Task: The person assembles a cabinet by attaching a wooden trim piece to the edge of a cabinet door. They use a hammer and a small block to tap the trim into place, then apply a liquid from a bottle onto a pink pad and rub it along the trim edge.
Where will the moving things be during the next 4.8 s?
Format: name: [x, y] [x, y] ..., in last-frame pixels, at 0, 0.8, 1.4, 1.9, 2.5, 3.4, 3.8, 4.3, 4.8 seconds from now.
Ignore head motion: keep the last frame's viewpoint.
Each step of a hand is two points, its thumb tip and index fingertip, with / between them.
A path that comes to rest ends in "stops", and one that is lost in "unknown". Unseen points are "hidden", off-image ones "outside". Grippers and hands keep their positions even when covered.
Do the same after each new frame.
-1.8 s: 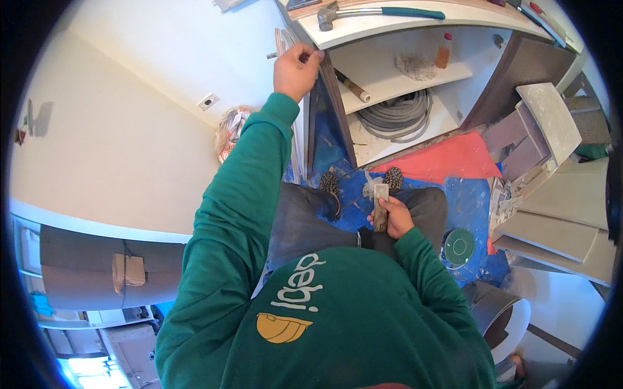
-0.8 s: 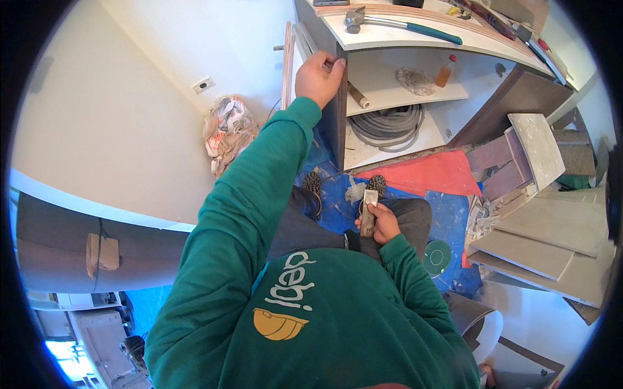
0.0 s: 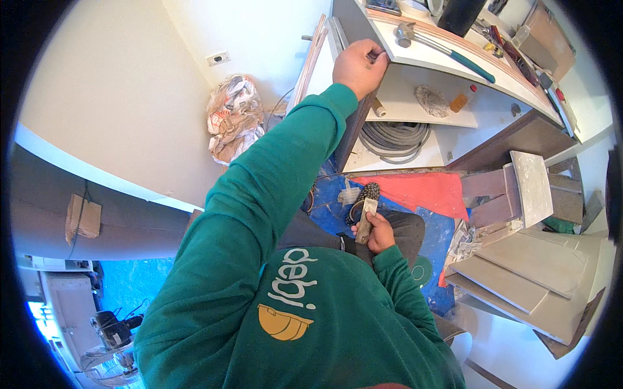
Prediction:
flat metal scraper blade: [366, 220] [405, 152] [394, 91] [382, 131] [375, 113] [373, 94] [372, 93] [353, 101] [369, 90]
left hand: [385, 57]/[378, 53] [305, 176]/[299, 181] [296, 176]/[290, 180] [304, 170]/[306, 167] [372, 134]/[364, 95] [373, 110]/[369, 78] [375, 108]/[369, 79] [358, 114]/[349, 87] [369, 106]/[365, 76]
right hand: [368, 214]/[364, 213] [399, 135]/[394, 138] [390, 75]/[392, 70] [389, 104]/[368, 108] [377, 91]/[363, 98] [379, 84]/[375, 97] [378, 82]/[374, 94] [380, 123]/[378, 126] [375, 92]/[374, 104]

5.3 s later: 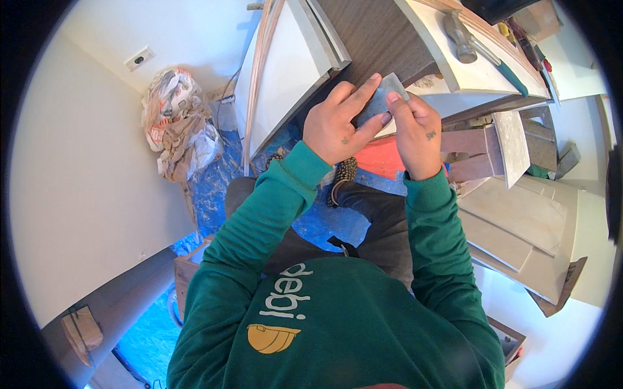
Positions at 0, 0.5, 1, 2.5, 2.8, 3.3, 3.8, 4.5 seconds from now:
flat metal scraper blade: [380, 101] [380, 100] [380, 98] [384, 93] [383, 92] [386, 89] stops
left hand: [384, 122]/[376, 78] [385, 121]/[378, 77] [386, 120]/[379, 76] [388, 116]/[384, 68] [388, 115]/[382, 66] [391, 113]/[383, 64] [387, 113]/[384, 65] [386, 107]/[383, 60]
right hand: [392, 93]/[383, 110] [393, 91]/[386, 110] [394, 91]/[385, 108] [394, 89]/[391, 108] stops

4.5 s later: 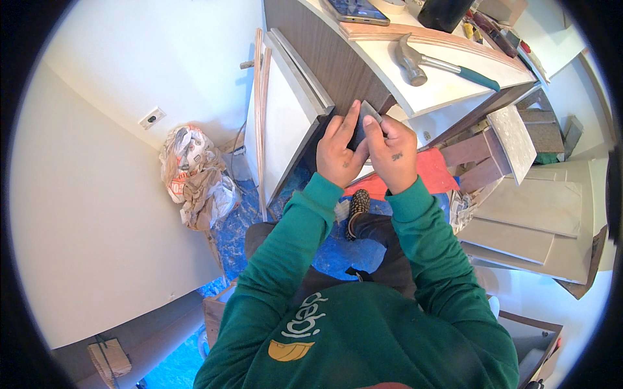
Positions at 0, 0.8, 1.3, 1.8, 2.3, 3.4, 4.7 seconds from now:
flat metal scraper blade: [364, 124] [365, 125] [364, 121] [363, 128] [367, 126] [375, 186] [398, 221]
left hand: [370, 141]/[357, 101] [370, 142]/[357, 102] [370, 137]/[356, 98] [368, 144]/[354, 106] [373, 144]/[359, 103] [387, 110]/[384, 102] [380, 125]/[393, 118]
right hand: [368, 119]/[376, 140] [371, 121]/[379, 137] [369, 116]/[377, 134] [367, 123]/[377, 140] [375, 117]/[380, 134] [386, 161]/[394, 169] [407, 209]/[415, 221]

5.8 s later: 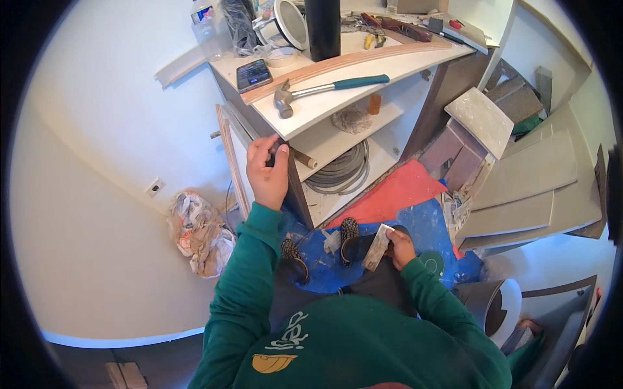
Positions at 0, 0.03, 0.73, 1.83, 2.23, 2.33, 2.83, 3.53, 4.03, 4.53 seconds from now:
flat metal scraper blade: [378, 247] [378, 249] [381, 248] [383, 242] [355, 176] [349, 156] hidden hidden hidden hidden
left hand: [285, 149]/[278, 137] [284, 149]/[277, 137] [286, 294]/[338, 279] [241, 388]/[338, 387] [270, 262]/[258, 253] stops
right hand: [388, 231]/[381, 235] [388, 233]/[381, 236] [389, 232]/[381, 235] [394, 229]/[388, 230] [363, 165]/[361, 166] [352, 152]/[351, 152] [332, 146]/[332, 153] [425, 31]/[423, 32] [379, 22]/[377, 19] [397, 4]/outside

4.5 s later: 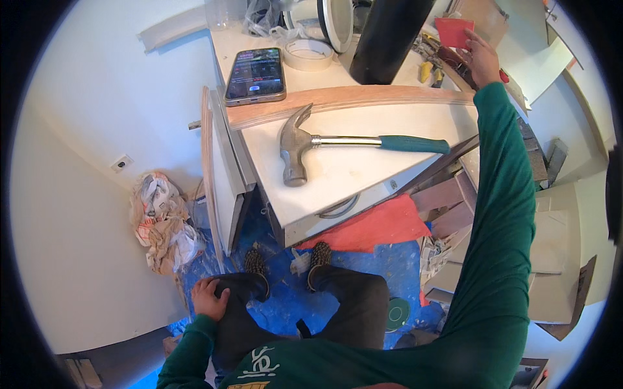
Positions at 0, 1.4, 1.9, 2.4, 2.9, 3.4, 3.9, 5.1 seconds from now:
pink plastic spreader pad: [454, 33] [403, 293] [312, 287] [229, 283] [231, 283] [249, 287] [251, 337] [276, 373]
red-capped bottle of amber liquid: [402, 147] [402, 147] [402, 147] [407, 179] [410, 228] [408, 298] outside outside
left hand: [227, 293]/[217, 282] [303, 318]/[304, 303] [303, 296]/[311, 287] [225, 297]/[222, 280] [227, 296]/[226, 286] [240, 308]/[245, 291] [237, 345]/[242, 344] [260, 372]/[271, 364]
right hand: [469, 40]/[463, 31] [415, 302]/[422, 290] [333, 288]/[344, 266] [398, 136]/[401, 138] [406, 143]/[406, 141] [415, 279]/[413, 252] [368, 377]/[370, 344] [371, 384]/[369, 353]

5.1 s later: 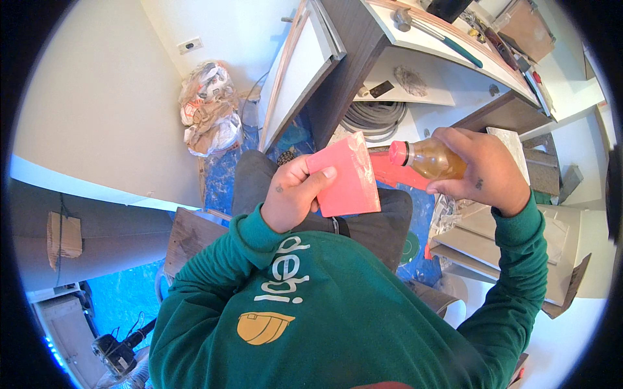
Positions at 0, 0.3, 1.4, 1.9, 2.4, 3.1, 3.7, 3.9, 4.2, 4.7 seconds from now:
pink plastic spreader pad: [344, 177] [346, 179] [333, 165] [328, 159] [316, 137] [304, 175] [333, 160] [321, 160] [327, 147] [349, 151]
left hand: [330, 168]/[339, 169] [334, 173]/[343, 171] [322, 166]/[328, 165] [314, 162]/[318, 144] [301, 153]/[309, 136] [278, 174]/[306, 161] [315, 177]/[327, 157] [304, 174]/[313, 153] [299, 162]/[318, 138] [316, 167]/[338, 145]

